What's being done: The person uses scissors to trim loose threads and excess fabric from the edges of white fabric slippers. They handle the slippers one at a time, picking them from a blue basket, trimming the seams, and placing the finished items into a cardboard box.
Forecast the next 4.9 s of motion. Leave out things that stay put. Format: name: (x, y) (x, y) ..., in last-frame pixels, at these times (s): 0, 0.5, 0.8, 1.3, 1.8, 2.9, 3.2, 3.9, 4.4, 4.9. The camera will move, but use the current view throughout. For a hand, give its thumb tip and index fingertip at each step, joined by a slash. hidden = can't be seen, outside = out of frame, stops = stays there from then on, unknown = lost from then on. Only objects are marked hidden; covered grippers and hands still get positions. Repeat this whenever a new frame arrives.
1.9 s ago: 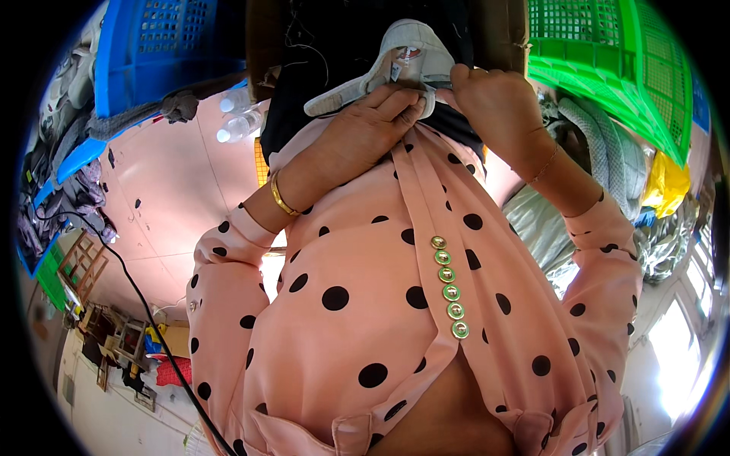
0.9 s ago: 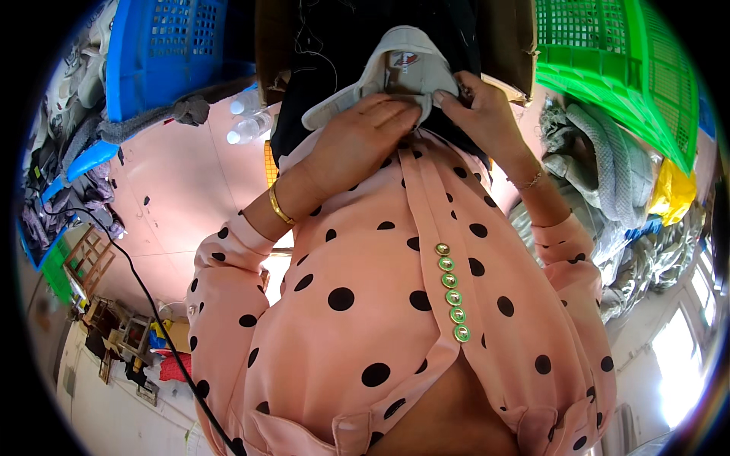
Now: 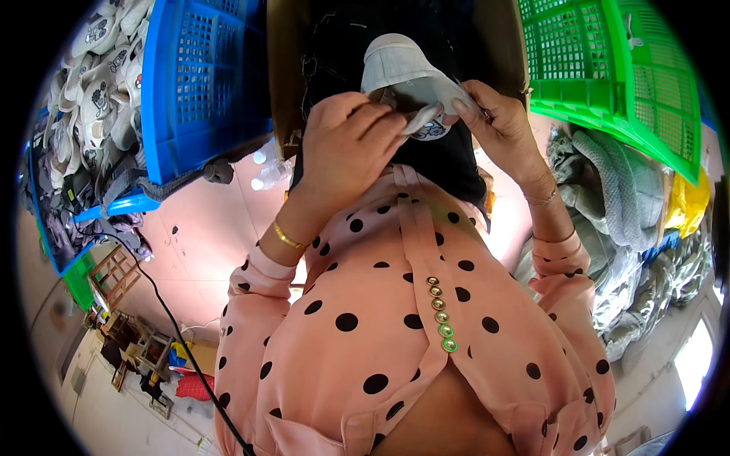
white fabric slipper upper with strap: (408, 82) (410, 75) (417, 74) (412, 68) (411, 66) (404, 55) (409, 55) (424, 52) (420, 51) (407, 47)
small thread scissors: (484, 113) (479, 68) (463, 104) (455, 65) (461, 62) (459, 60) (464, 67) (459, 57) (454, 55) (452, 51)
left hand: (398, 141)/(402, 120) (422, 135)/(434, 115) (428, 141)/(431, 123) (394, 118)/(414, 102) (403, 101)/(406, 97) (383, 104)/(399, 89) (399, 78)/(398, 67) (406, 66)/(401, 74) (399, 64)/(394, 70) (389, 63)/(391, 53)
right hand: (453, 108)/(449, 100) (459, 75)/(448, 81) (439, 107)/(449, 113) (438, 74)/(451, 76) (440, 74)/(440, 59) (437, 63)/(435, 52) (440, 70)/(438, 59) (434, 60)/(432, 49) (431, 58)/(432, 49) (430, 56)/(444, 38)

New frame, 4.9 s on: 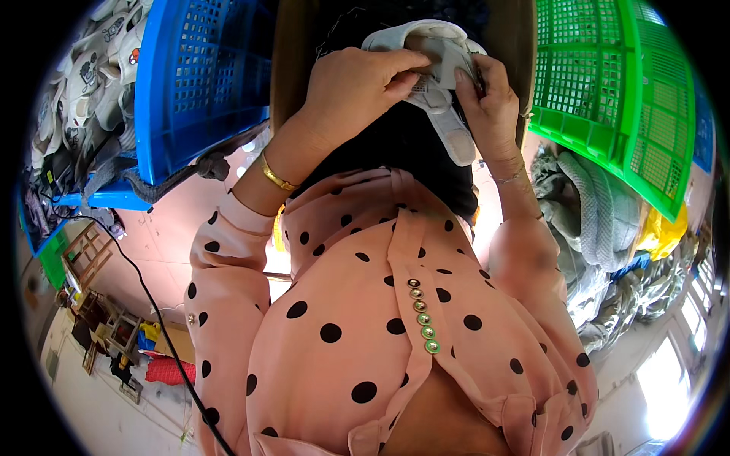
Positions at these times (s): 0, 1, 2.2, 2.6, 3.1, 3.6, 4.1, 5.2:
white fabric slipper upper with strap: (433, 64) (453, 63) (448, 61) (447, 62) (447, 61) (441, 56) (433, 60) (378, 61)
small thread scissors: (476, 75) (466, 86) (460, 82) (459, 83) (456, 83) (491, 59) (479, 98) (463, 108)
left hand: (414, 78)/(417, 67) (432, 76)/(433, 74) (435, 80)/(433, 79) (438, 80)/(425, 84) (437, 83)/(431, 83) (392, 67)/(402, 37) (437, 116)/(447, 112) (410, 131)/(416, 126)
right hand: (452, 75)/(471, 61) (459, 100)/(496, 102) (467, 92)/(485, 102) (453, 93)/(485, 97) (453, 93)/(484, 99) (465, 62)/(486, 85) (461, 113)/(454, 107) (450, 123)/(497, 125)

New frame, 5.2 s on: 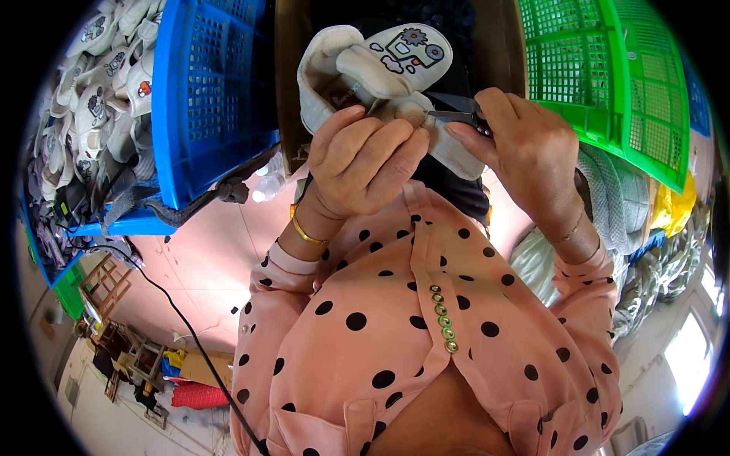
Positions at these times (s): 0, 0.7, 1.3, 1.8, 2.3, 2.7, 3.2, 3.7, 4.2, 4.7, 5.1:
white fabric slipper upper with strap: (379, 78) (390, 75) (403, 62) (434, 56) (466, 47) (490, 32) (516, 28) (567, 54) (514, 41) (474, 60) (469, 49)
small thread scissors: (462, 112) (509, 82) (480, 94) (502, 123) (534, 103) (535, 112) (568, 93) (617, 112) (574, 85) (586, 63) (573, 60)
left hand: (416, 139)/(421, 134) (413, 146)/(419, 143) (421, 149)/(431, 140) (430, 133)/(435, 111) (297, 74)/(305, 63) (480, 109)/(482, 90) (434, 196)/(431, 185) (435, 67)/(440, 24) (496, 92)/(505, 47) (420, 11)/(454, 38) (477, 43)/(471, 44)
right hand: (452, 127)/(495, 123) (477, 78)/(479, 81) (446, 123)/(438, 123) (459, 128)/(454, 114) (497, 110)/(498, 112) (498, 107)/(502, 100) (534, 89)/(536, 88) (587, 103)/(580, 95) (550, 85)/(537, 81) (547, 72)/(535, 49) (551, 68)/(542, 39)

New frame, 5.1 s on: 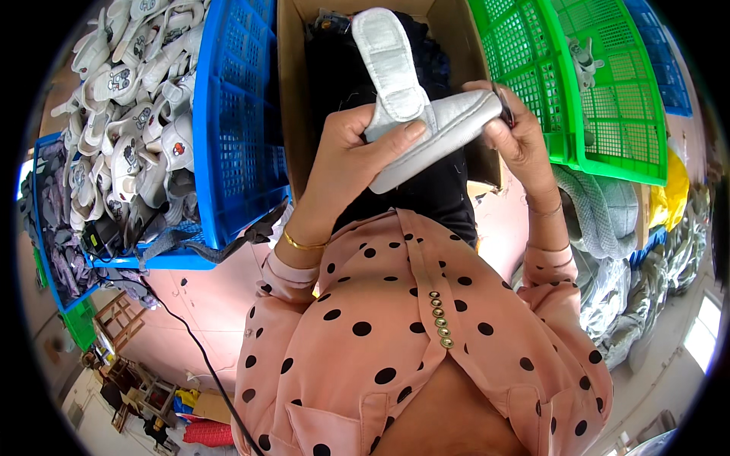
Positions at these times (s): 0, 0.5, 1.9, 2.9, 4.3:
white fabric slipper upper with strap: (420, 123) (393, 104) (392, 104) (410, 128) (411, 148)
small thread scissors: (504, 107) (463, 116) (489, 91) (474, 80) (508, 103)
left hand: (419, 123)/(419, 120) (407, 119)/(403, 114) (410, 123)/(406, 116) (410, 145)/(410, 140) (387, 129)/(391, 114)
right hand: (483, 121)/(480, 95) (455, 137)/(502, 134) (462, 119)/(489, 92) (459, 90)/(445, 95) (459, 114)/(465, 94)

